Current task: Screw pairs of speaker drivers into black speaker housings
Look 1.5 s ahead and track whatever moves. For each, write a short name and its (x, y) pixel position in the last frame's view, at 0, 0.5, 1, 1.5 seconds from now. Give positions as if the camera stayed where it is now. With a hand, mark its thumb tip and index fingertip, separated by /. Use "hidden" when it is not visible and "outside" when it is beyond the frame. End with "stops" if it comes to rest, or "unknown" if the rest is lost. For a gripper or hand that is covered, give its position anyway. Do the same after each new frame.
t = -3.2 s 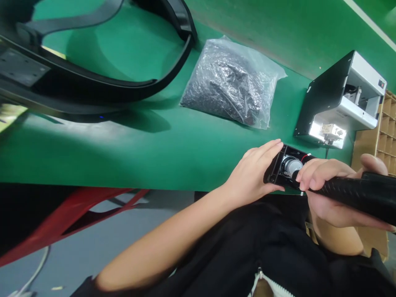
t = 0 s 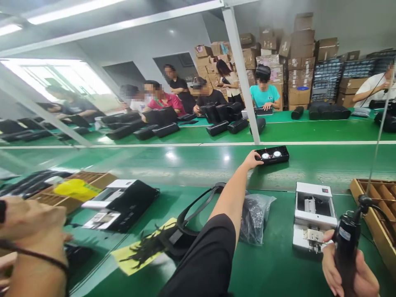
black speaker housing with two drivers: (272, 156) (277, 148) (293, 158) (293, 158)
black electric screwdriver: (346, 250) (342, 248) (362, 241) outside
left hand: (264, 157)/(261, 153) (270, 146)/(267, 142) unknown
right hand: (356, 251)/(324, 242) (353, 247)/(319, 239) (385, 246)/(339, 214) outside/(384, 243)

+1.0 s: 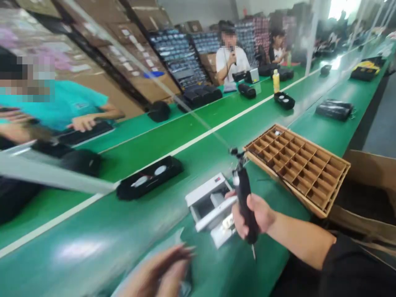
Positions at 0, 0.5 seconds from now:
black electric screwdriver: (245, 202) (272, 202)
right hand: (252, 195)/(227, 196) (274, 189)/(254, 192)

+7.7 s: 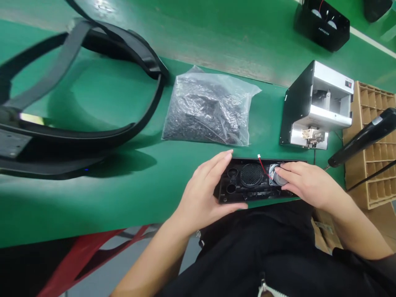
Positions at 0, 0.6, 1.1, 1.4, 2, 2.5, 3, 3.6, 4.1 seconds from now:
black electric screwdriver: (364, 138) (364, 138) (367, 136) (371, 139) outside outside outside outside outside
black speaker housing with exposed grille: (261, 181) (261, 180) (269, 179) (260, 178) (253, 180) stops
silver speaker driver with red wire: (278, 175) (277, 175) (287, 176) (283, 174) (278, 175) stops
left hand: (246, 203)/(230, 153) (247, 202)/(231, 152) (266, 194)/(280, 178) (281, 182)/(284, 170) (271, 182)/(279, 169) (274, 185)/(280, 170) stops
right hand: (284, 185)/(275, 172) (281, 185)/(273, 173) (356, 155)/(373, 138) (377, 146)/(351, 130) outside outside outside outside outside

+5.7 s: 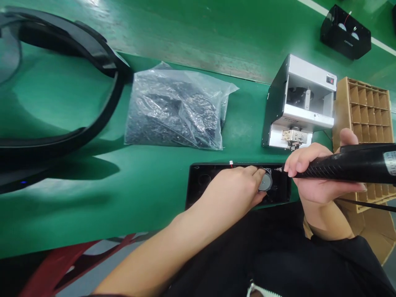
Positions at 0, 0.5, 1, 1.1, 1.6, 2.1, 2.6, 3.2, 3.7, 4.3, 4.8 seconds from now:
black electric screwdriver: (353, 165) (340, 164) (335, 172) (329, 170) (388, 175) (391, 116) (392, 118) (393, 108) outside outside outside
left hand: (258, 193)/(259, 179) (258, 193)/(258, 179) (260, 191)/(262, 180) (260, 190)/(262, 179) (258, 191)/(263, 173) (257, 191)/(262, 172) (257, 190)/(262, 173) (257, 190)/(261, 173) (263, 189)/(265, 170) (283, 203)/(280, 207) (284, 221)/(282, 203)
right hand: (386, 204)/(347, 135) (370, 197)/(334, 137) (327, 200)/(284, 151) (327, 202)/(284, 151) outside/(395, 123) outside/(385, 86) outside/(394, 85) outside/(394, 73) outside outside outside

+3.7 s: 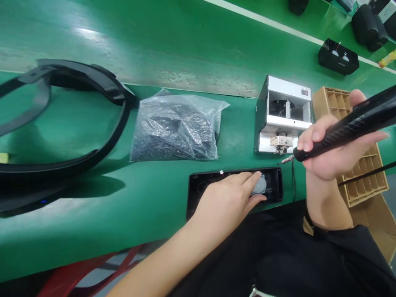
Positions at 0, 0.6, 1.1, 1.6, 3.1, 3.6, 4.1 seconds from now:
black electric screwdriver: (351, 126) (353, 195) (349, 206) (330, 198) (309, 229) (308, 251) (318, 187)
left hand: (258, 192)/(259, 174) (274, 201)/(272, 206) (276, 217)/(274, 202) (254, 194)/(260, 180) (257, 193)/(259, 183) (256, 192)/(259, 184) (255, 193)/(258, 181)
right hand: outside/(352, 93) outside/(379, 157) outside/(387, 169) (391, 240)/(327, 174) (327, 248)/(303, 209) (308, 265)/(295, 225) (358, 208)/(322, 159)

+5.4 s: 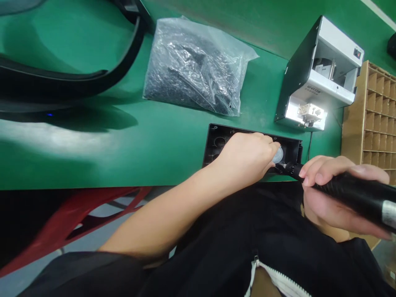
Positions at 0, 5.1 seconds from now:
left hand: (269, 163)/(273, 150) (290, 217)/(281, 217)

